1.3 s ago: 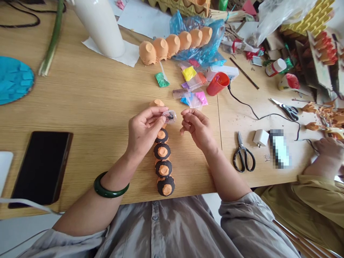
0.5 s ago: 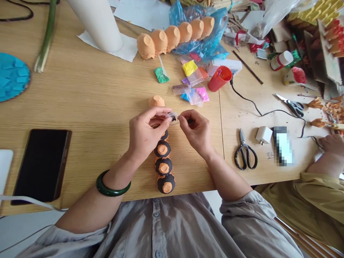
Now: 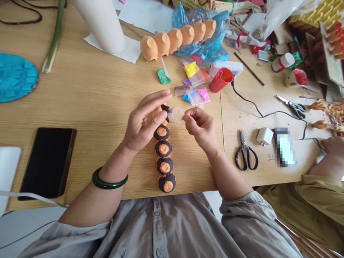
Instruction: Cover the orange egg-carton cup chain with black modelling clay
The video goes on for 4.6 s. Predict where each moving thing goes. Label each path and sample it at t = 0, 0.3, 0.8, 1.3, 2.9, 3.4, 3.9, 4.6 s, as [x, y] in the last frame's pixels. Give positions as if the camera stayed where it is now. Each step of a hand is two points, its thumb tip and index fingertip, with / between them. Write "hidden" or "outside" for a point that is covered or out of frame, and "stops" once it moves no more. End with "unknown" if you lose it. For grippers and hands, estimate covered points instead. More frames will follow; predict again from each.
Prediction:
clear plastic bag of black clay: [174, 115] [174, 114] [174, 120] [174, 124] [164, 134] [169, 86] [176, 79] [184, 71]
left hand: [167, 116]/[175, 100] [176, 114]/[169, 112] [172, 109]/[168, 112] [173, 113]/[170, 114] [172, 117]/[169, 125] [138, 90]/[151, 92] [168, 127]/[161, 90] [166, 104]/[164, 93]
right hand: [181, 113]/[187, 121] [192, 104]/[185, 114] [183, 107]/[186, 117] [181, 110]/[180, 121] [170, 122]/[177, 132] [182, 76]/[189, 96] unknown

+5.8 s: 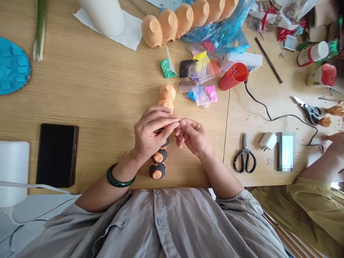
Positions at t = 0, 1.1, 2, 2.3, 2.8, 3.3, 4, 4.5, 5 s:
small piece of black modelling clay: hidden [178, 126] [176, 121] [173, 119] [174, 120] [173, 118] [171, 117] [175, 115] [179, 112]
left hand: [177, 121]/[181, 120] [180, 125]/[181, 120] [180, 127]/[183, 112] [177, 122]/[182, 123] [172, 118]/[178, 119] [175, 119]/[178, 121] [175, 121]/[179, 118] [172, 119]/[177, 120] [157, 106]/[156, 96]
right hand: [181, 119]/[178, 130] [181, 120]/[177, 129] [181, 121]/[175, 128] [180, 121]/[176, 131] [178, 121]/[173, 124] [177, 123]/[172, 125] [177, 122]/[173, 130] [176, 122]/[172, 128] [183, 114]/[182, 119]

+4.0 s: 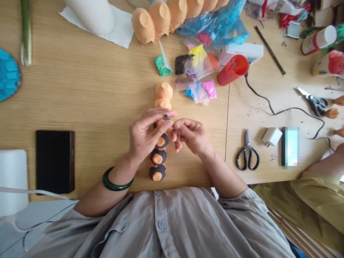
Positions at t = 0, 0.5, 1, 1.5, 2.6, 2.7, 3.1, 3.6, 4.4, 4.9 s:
orange egg-carton cup chain partly covered in black clay: [161, 134] [161, 134] [161, 134] [159, 132] [163, 139] [163, 139] [161, 139] [158, 140] [158, 141] [163, 142]
small piece of black modelling clay: [167, 118] [172, 114] [176, 112] [169, 114] [165, 110] [164, 111] [163, 113] [159, 115] [158, 119] [160, 120]
left hand: [171, 121]/[176, 117] [169, 119]/[175, 120] [152, 106]/[151, 95] [155, 107]/[150, 95] [158, 104]/[152, 102] [157, 104]/[151, 101] [156, 106]/[151, 101] [154, 101]/[151, 103] [156, 102]/[150, 105] [160, 106]/[154, 106]
right hand: [174, 122]/[171, 130] [173, 123]/[170, 128] [180, 113]/[180, 118] [174, 115]/[172, 119] [168, 113]/[163, 112] [168, 113]/[162, 112] [168, 116]/[160, 113] [165, 120]/[156, 115] [163, 125]/[155, 119] [167, 113]/[165, 107]

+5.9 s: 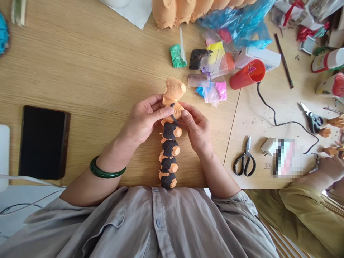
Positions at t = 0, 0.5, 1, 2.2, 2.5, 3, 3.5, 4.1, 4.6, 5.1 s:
left hand: [178, 108]/[174, 101] [181, 110]/[177, 98] [182, 113]/[177, 99] [183, 117]/[176, 95] [181, 117]/[176, 99] [178, 113]/[175, 97] [180, 118]/[178, 97] [176, 117]/[164, 79] [176, 118]/[172, 84] [180, 116]/[174, 91]
right hand: [181, 109]/[177, 104] [184, 107]/[179, 104] [185, 107]/[179, 105] [175, 124]/[183, 107] [177, 122]/[182, 107] [181, 120]/[179, 104] [180, 119]/[179, 102] [182, 112]/[180, 113] [182, 111]/[183, 122] [181, 114]/[183, 124]

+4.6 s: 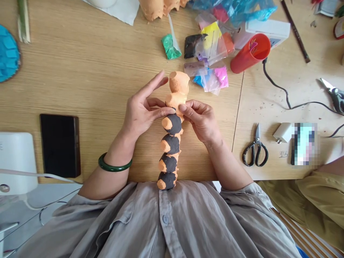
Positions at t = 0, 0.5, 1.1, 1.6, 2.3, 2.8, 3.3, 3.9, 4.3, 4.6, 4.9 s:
orange egg-carton cup chain partly covered in black clay: [172, 133] [169, 133] [177, 125] [173, 132] [173, 135] [171, 137] [168, 119] [175, 120] stops
small piece of black modelling clay: [173, 109] [174, 105] [175, 100] [170, 103] [168, 102] [166, 103] [154, 90] [164, 104] [161, 107] [167, 99] [165, 100]
left hand: [174, 110]/[165, 75] [178, 108]/[169, 83] [176, 101]/[174, 85] [177, 107]/[171, 97] [176, 103]/[170, 95] [164, 94]/[164, 99] [152, 82]/[151, 85] [165, 99]/[168, 99] [162, 105]/[165, 104] [165, 100]/[172, 99] [161, 94]/[169, 98]
right hand: [177, 101]/[182, 114] [176, 104]/[182, 115] [185, 95]/[181, 103] [179, 99]/[174, 106] [178, 101]/[175, 107] [174, 102]/[171, 107] [170, 111]/[166, 95] [167, 123]/[169, 98] [165, 125]/[167, 100] [171, 112]/[169, 103] [168, 114]/[168, 103]

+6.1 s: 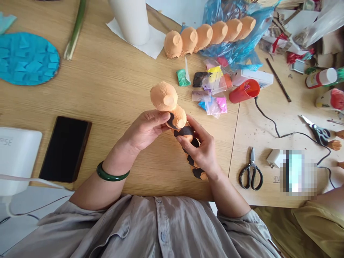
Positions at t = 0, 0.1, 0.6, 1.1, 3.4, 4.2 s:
orange egg-carton cup chain partly covered in black clay: [182, 133] [182, 133] [180, 135] [183, 137] [208, 152] [201, 155]
small piece of black modelling clay: [171, 121] [170, 122] [165, 125] [176, 116] [187, 125] [180, 130]
left hand: [172, 112]/[173, 121] [172, 112]/[173, 120] [174, 113]/[174, 118] [169, 103]/[174, 112] [183, 122]/[175, 97] [184, 137]/[180, 106]
right hand: [175, 136]/[180, 114] [174, 137]/[179, 114] [173, 139]/[177, 116] [176, 131]/[178, 116] [177, 129]/[180, 118] [186, 124]/[183, 131]

